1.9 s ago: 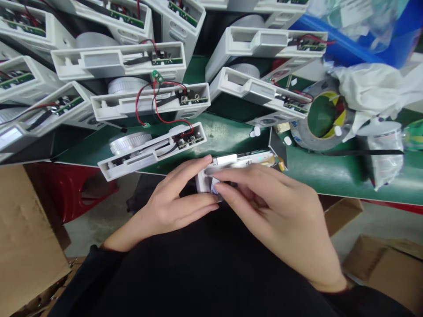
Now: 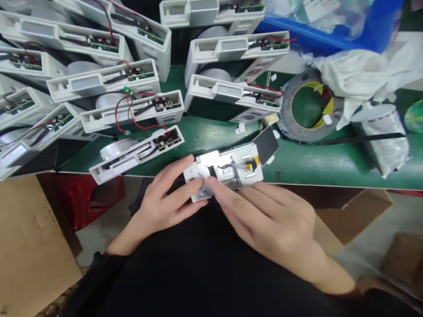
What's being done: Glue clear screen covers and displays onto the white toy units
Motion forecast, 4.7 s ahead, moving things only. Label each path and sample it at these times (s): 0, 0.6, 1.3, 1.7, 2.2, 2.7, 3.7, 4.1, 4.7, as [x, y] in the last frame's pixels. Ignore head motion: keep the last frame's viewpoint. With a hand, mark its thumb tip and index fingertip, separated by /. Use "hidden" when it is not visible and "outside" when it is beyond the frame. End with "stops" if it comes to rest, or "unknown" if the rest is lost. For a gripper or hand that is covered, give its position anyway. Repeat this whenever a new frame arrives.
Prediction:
strip of double-sided tape: hidden [387, 132] [387, 132] [393, 132] [395, 137] [380, 143] outside [275, 184] [220, 188]
left hand: [201, 197]/[202, 183] [184, 189]/[199, 198] [185, 197]/[212, 187] [380, 235]/[380, 236] [406, 129]/[386, 141] outside/[378, 151] [413, 186]/[393, 177] [226, 225]/[225, 218] [204, 197]/[209, 188]
right hand: [222, 192]/[210, 179] [372, 167]/[379, 147] [386, 138]/[388, 128] outside [420, 134]/[409, 127] [414, 139]/[382, 146] outside [312, 226]/[304, 176] [245, 222]/[232, 178]

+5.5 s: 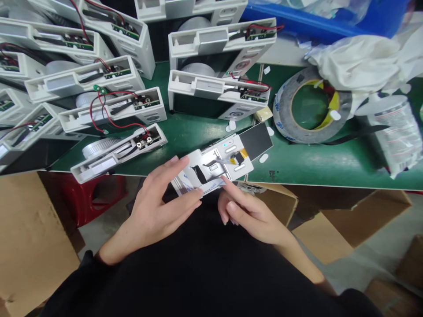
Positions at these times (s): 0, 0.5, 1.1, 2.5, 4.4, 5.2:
strip of double-sided tape: [210, 187] [211, 185] [216, 180] hidden [211, 182] [205, 186]
strip of double-sided tape: hidden hidden hidden [405, 125] hidden [199, 161]
left hand: [187, 193]/[199, 192] [189, 192]/[201, 189] [183, 189]/[209, 180] [187, 186]/[218, 181] [242, 294]/[239, 271] [192, 194]/[183, 171]
right hand: [228, 207]/[221, 175] [229, 201]/[224, 172] [250, 186]/[222, 169] [400, 149]/[416, 120] unknown

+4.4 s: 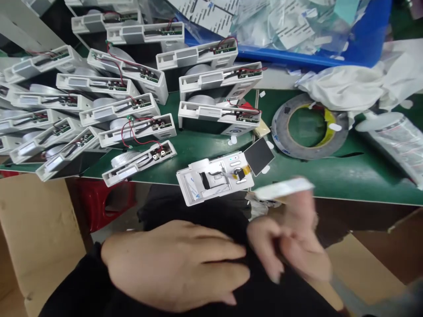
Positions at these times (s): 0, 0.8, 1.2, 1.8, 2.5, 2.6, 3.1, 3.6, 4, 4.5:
white toy camera unit with attached display: [215, 178] [217, 178] [218, 178] [218, 177] [219, 178] [219, 177] [223, 179] [224, 177] stops
strip of double-sided tape: hidden [204, 170] [206, 170] [206, 169] [210, 169] [210, 169] [215, 169] [218, 168] [217, 166] [215, 164]
left hand: [243, 293]/[242, 273] [198, 199]/[191, 179] [196, 196]/[193, 175] [194, 191]/[195, 173] [188, 187]/[206, 169] [189, 187]/[207, 170] [191, 187]/[212, 169] [195, 186]/[215, 168] [197, 186]/[206, 169] [193, 184]/[204, 167]

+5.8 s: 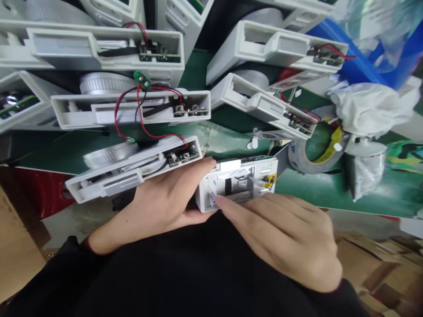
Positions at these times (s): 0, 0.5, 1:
right hand: [234, 207]/[220, 200] [221, 216]/[213, 209] [231, 220]/[220, 199]

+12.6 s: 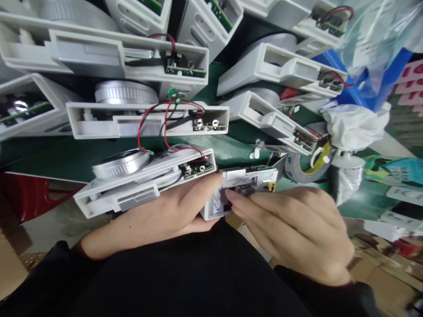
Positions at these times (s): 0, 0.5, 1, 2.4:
white toy camera unit with attached display: hidden [231, 190] hidden [222, 198]
right hand: [241, 200]/[230, 194] [235, 188]/[234, 189] [238, 189]/[235, 192] [242, 196]/[235, 200]

